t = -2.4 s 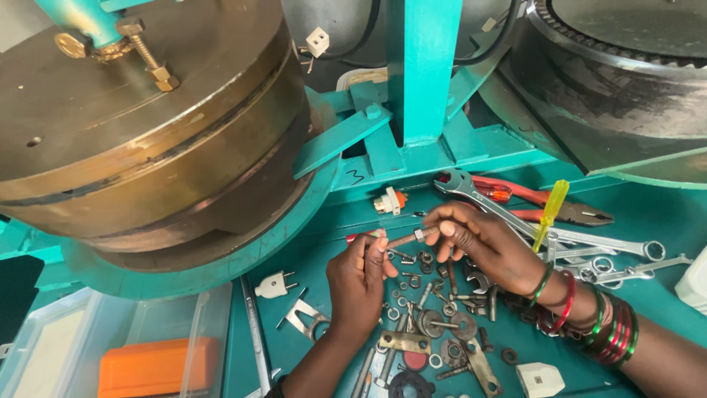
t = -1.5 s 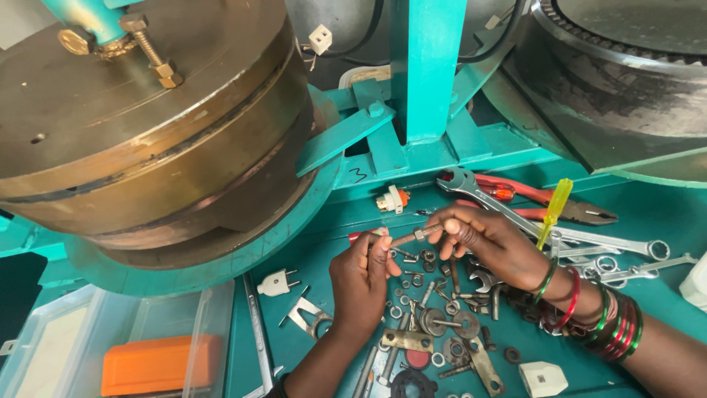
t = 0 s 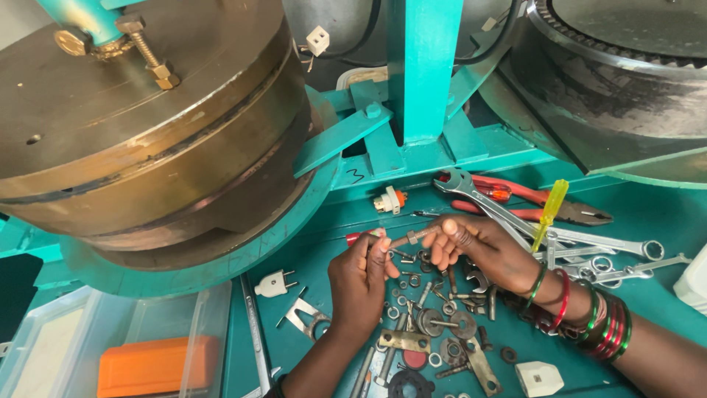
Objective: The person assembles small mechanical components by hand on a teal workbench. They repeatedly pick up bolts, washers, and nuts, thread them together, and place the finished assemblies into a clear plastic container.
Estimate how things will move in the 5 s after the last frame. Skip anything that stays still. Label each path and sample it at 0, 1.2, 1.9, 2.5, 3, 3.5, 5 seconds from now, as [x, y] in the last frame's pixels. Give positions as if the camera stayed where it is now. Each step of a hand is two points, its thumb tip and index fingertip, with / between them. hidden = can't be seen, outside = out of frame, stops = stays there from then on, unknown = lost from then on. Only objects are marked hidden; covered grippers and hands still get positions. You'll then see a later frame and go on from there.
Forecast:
long rusty bolt: [410, 238] [414, 240] [405, 248] [404, 250] [402, 251] [406, 250] [410, 253]
dull steel hex nut: [412, 238] [410, 242] [409, 247] [407, 248] [404, 250] stops
left hand: [385, 240]/[392, 250] [387, 240]/[392, 252] [411, 251]/[389, 261] [414, 255]/[385, 274] [416, 259]/[388, 269] [409, 256]/[388, 266] [419, 259]/[393, 237]
right hand: [451, 223]/[425, 240] [451, 226]/[416, 233] [441, 238]/[426, 242] [440, 238]/[430, 245] [437, 241]/[426, 241] [437, 239]/[428, 241] [442, 237]/[433, 239]

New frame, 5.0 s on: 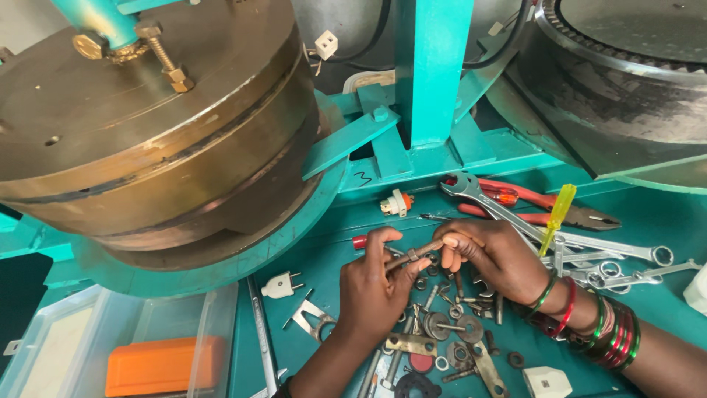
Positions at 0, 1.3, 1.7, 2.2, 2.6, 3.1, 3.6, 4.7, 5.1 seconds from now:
long rusty bolt: [415, 254] [425, 249] [427, 246] [425, 247] [426, 247] stops
left hand: [424, 260]/[398, 238] [403, 247]/[395, 226] [407, 248]/[397, 228] [399, 243]/[397, 228] [399, 245]/[399, 229] [415, 256]/[399, 231] [428, 263]/[400, 232] [399, 245]/[392, 221] [403, 247]/[398, 223]
right hand: [448, 239]/[438, 240] [453, 231]/[444, 235] [455, 227]/[444, 233] [454, 230]/[444, 230] [454, 229]/[443, 232] [457, 228]/[445, 231] [458, 228]/[446, 230] [460, 227]/[447, 230] [463, 224]/[449, 229]

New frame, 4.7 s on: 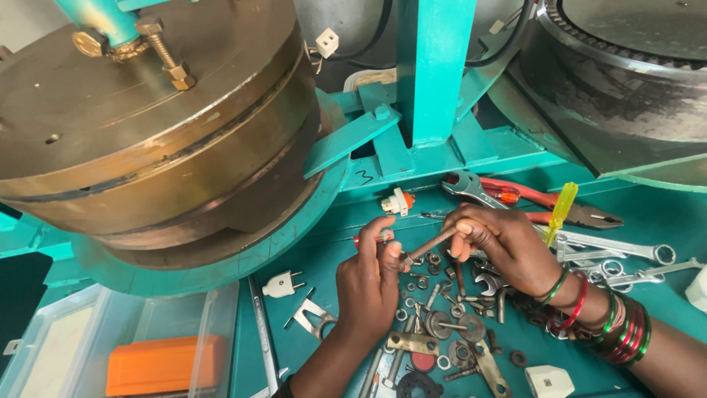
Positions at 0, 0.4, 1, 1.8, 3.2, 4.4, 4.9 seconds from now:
left hand: [399, 242]/[392, 219] [403, 244]/[398, 220] [421, 255]/[404, 226] [401, 242]/[412, 265] [423, 255]/[409, 239] [426, 258]/[410, 246] [421, 252]/[416, 253]

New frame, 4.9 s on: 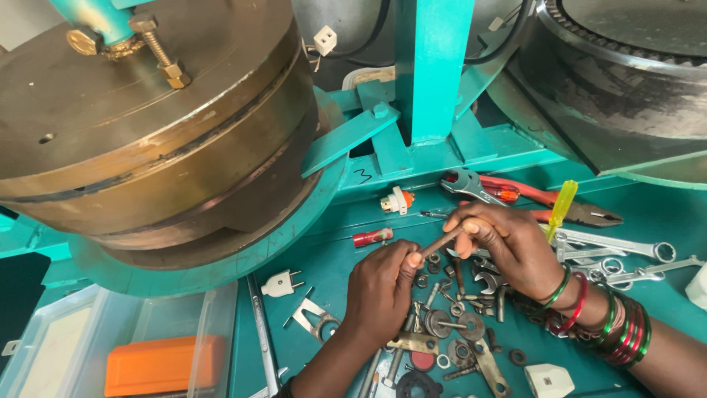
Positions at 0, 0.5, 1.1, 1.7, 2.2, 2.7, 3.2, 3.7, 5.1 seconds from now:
long rusty bolt: [437, 242] [440, 244] [432, 244] [431, 244] [402, 227] outside hidden hidden hidden
long silver bolt: hidden hidden hidden hidden hidden hidden [333, 346] [333, 346] [384, 318]
left hand: [420, 251]/[416, 252] [420, 254]/[414, 247] [427, 260]/[409, 258] [425, 270]/[407, 269] [407, 262]/[377, 277] outside outside outside [372, 326]/[367, 317]
right hand: [467, 223]/[452, 222] [468, 225]/[453, 224] [462, 235]/[441, 218] [444, 239]/[427, 241] [412, 234]/[398, 224] outside/[123, 382] outside outside [457, 260]/[446, 249]

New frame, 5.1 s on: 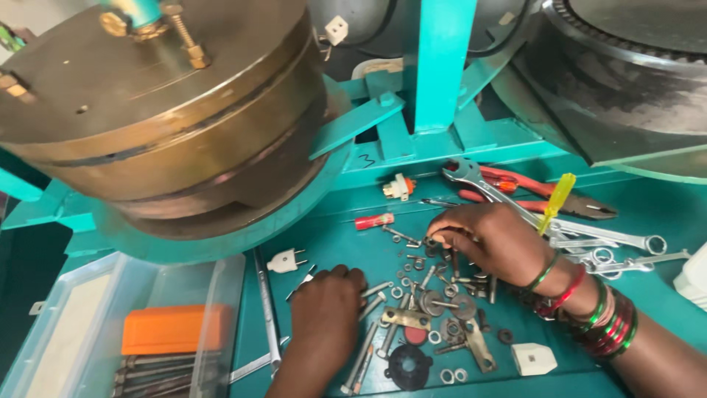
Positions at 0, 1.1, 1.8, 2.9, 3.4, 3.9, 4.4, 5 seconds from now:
long silver bolt: [371, 292] [387, 207] [388, 219] stops
large thick steel washer: [433, 303] [433, 303] [433, 303] [436, 267] [437, 258] [443, 242] [431, 251] [440, 261]
small steel screw: [445, 304] [445, 304] [445, 304] hidden [446, 262] [452, 246] [449, 244] [445, 240]
left hand: [361, 301]/[357, 293] [382, 216]/[379, 207] [380, 223]/[380, 217] stops
right hand: [443, 241]/[433, 231] [399, 292]/[393, 282] [462, 222]/[451, 205] [435, 270]/[432, 261] [439, 255]/[431, 249] [442, 239]/[430, 234] [444, 252]/[424, 242] [449, 233]/[438, 220]

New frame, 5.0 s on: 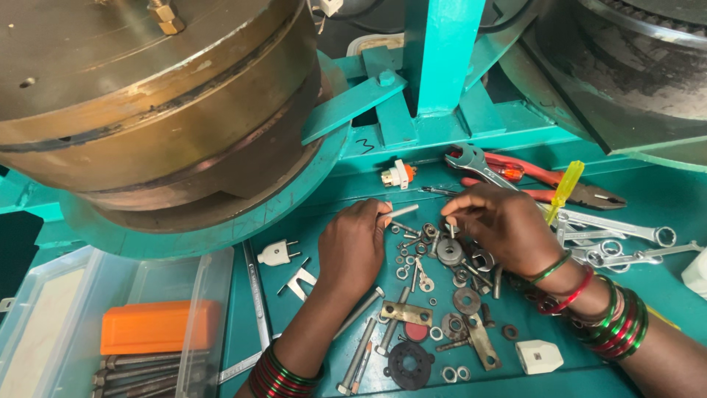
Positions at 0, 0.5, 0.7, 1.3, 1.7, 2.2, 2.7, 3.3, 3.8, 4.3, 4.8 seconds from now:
long silver bolt: [397, 212] [398, 212] [398, 212] [399, 210] [399, 209] [398, 207] [398, 209] [399, 208] [410, 203] [416, 203] [417, 205]
shiny silver hex nut: [402, 273] [402, 273] [402, 273] [402, 273] [402, 273] [402, 273] [404, 268] [407, 261] [448, 198] stops
left hand: [388, 216]/[385, 209] [388, 217]/[385, 210] [388, 216]/[385, 209] [390, 215]/[387, 208] [390, 214]/[387, 207] [389, 213]/[386, 206] [389, 214]/[386, 207] [390, 213]/[387, 206] [399, 211]/[397, 199] [404, 213]/[403, 200] [409, 217]/[408, 202]
right hand: [458, 222]/[447, 209] [452, 240]/[444, 227] [444, 240]/[434, 230] [443, 244]/[434, 234] [450, 247]/[422, 237] [439, 264]/[415, 252] [432, 284]/[405, 273] [417, 272]/[400, 256] [453, 209]/[444, 187] stops

